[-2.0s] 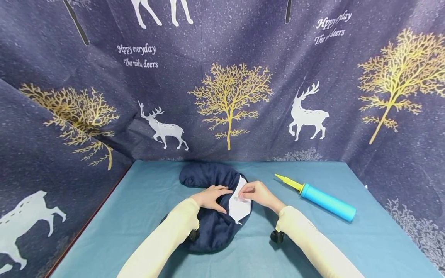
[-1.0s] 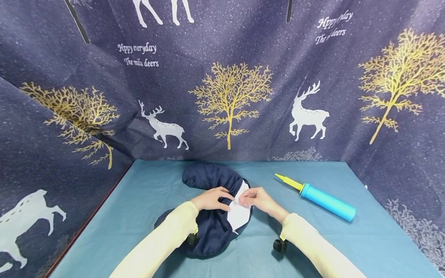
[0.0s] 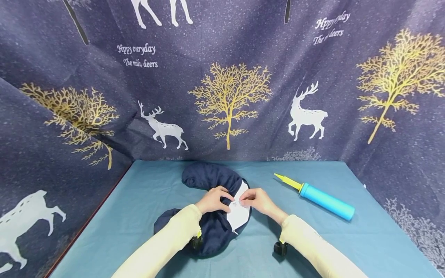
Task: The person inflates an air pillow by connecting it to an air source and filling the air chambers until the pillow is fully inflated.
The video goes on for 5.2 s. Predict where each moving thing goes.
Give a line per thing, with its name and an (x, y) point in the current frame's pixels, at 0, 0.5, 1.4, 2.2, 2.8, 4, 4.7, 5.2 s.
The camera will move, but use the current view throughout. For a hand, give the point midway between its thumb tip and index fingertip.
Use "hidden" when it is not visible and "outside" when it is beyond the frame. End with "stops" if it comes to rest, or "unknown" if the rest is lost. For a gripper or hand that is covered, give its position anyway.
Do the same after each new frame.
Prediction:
blue hand pump with yellow nozzle: (319, 198) (319, 198) (319, 198) (319, 197) (315, 195) (289, 201) (286, 202) (281, 195)
right hand: (240, 202) (240, 200) (292, 178) (299, 189) (296, 190) (269, 204) (268, 206) (266, 204)

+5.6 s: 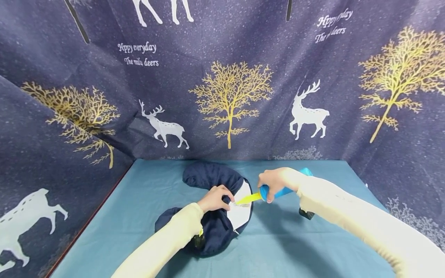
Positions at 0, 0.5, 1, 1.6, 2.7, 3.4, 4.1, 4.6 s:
navy U-shaped inflatable neck pillow: (220, 215) (220, 214) (221, 214) (221, 214) (221, 213) (206, 207) (199, 197) (198, 198)
blue hand pump with yellow nozzle: (278, 189) (278, 187) (287, 200) (285, 197) (276, 177) (267, 192) (259, 196) (259, 199)
left hand: (231, 207) (231, 208) (234, 206) (234, 205) (234, 206) (219, 207) (234, 201) (239, 202)
right hand: (262, 196) (264, 196) (269, 203) (267, 202) (261, 188) (252, 198) (246, 201) (252, 203)

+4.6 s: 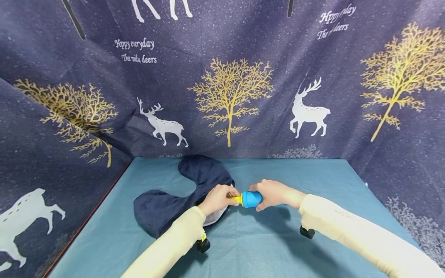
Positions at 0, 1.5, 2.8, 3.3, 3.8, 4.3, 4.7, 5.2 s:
blue hand pump with yellow nozzle: (259, 198) (285, 194) (269, 195) (256, 196) (269, 193) (286, 189) (295, 187) (282, 191)
right hand: (252, 203) (292, 195) (278, 196) (263, 197) (279, 194) (299, 190) (309, 188) (293, 190)

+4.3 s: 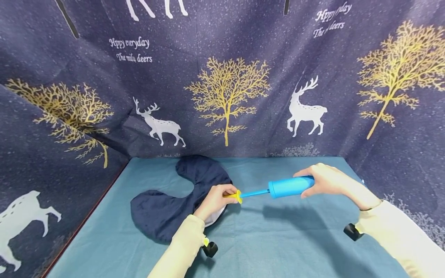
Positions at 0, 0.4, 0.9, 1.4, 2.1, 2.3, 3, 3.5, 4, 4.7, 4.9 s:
blue hand pump with yellow nozzle: (284, 188) (293, 186) (280, 189) (260, 193) (265, 191) (274, 189) (295, 185) (275, 186) (257, 191) (271, 189) (280, 186)
right hand: (296, 188) (307, 186) (290, 189) (270, 192) (276, 191) (285, 189) (309, 186) (286, 186) (266, 192) (282, 189) (292, 187)

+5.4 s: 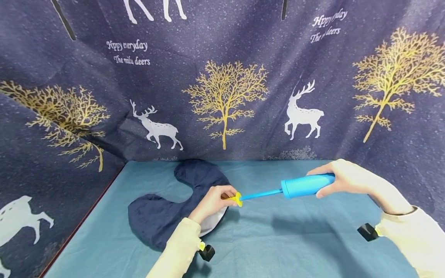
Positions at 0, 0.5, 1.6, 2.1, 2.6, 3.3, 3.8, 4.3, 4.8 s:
blue hand pump with yellow nozzle: (296, 187) (286, 187) (254, 195) (264, 197) (285, 193) (289, 193) (270, 196) (253, 199) (265, 200)
right hand: (311, 186) (299, 187) (259, 196) (274, 197) (296, 193) (301, 193) (279, 197) (259, 199) (274, 199)

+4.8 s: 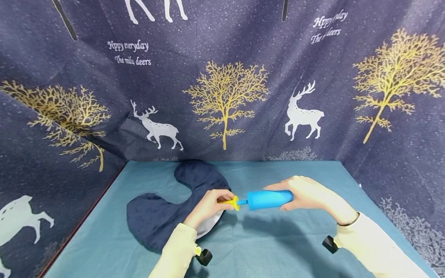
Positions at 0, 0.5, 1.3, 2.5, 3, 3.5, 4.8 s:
blue hand pump with yellow nozzle: (265, 200) (288, 196) (283, 193) (256, 201) (283, 196) (294, 195) (251, 204)
right hand: (274, 200) (300, 196) (294, 193) (264, 202) (294, 196) (305, 195) (256, 206)

